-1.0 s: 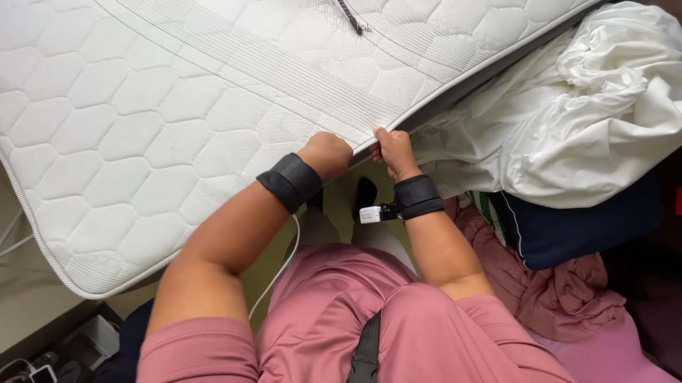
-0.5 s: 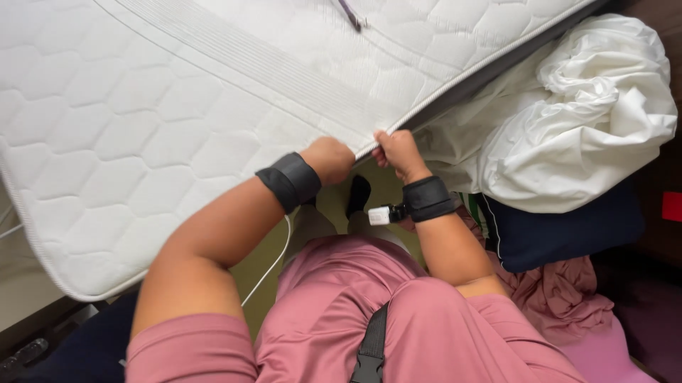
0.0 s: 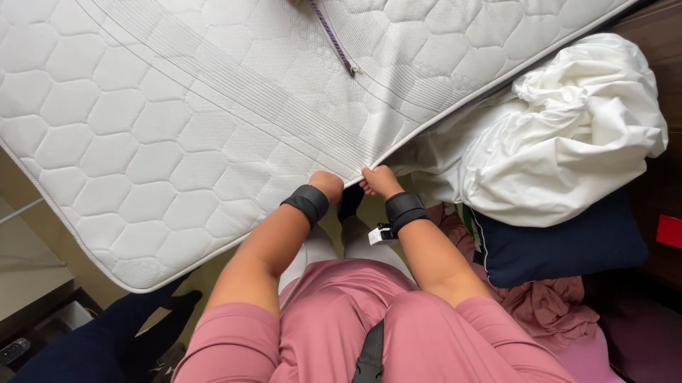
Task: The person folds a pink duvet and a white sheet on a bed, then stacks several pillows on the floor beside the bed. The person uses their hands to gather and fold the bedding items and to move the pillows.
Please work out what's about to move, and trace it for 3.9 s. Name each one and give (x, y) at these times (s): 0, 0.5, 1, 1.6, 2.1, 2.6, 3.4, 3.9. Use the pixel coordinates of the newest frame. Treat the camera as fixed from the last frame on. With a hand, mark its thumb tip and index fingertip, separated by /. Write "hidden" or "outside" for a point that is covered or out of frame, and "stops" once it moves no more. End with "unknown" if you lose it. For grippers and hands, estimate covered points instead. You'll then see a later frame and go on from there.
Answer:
multicolored feather duster: (318, 13) (318, 13) (318, 13) (318, 13) (318, 13) outside outside outside
left hand: (335, 194)/(333, 195) (319, 196)/(319, 198) (328, 181)/(326, 183) (313, 136)/(310, 139) (318, 120)/(307, 108) (341, 88)/(328, 91) (351, 76)/(343, 84) outside
right hand: (363, 168)/(364, 185) (356, 173)/(358, 186) (371, 161)/(371, 168) (408, 151)/(410, 142) (377, 160)/(388, 145) (410, 136)/(424, 116) (431, 149)/(430, 144) (463, 95)/(459, 90)

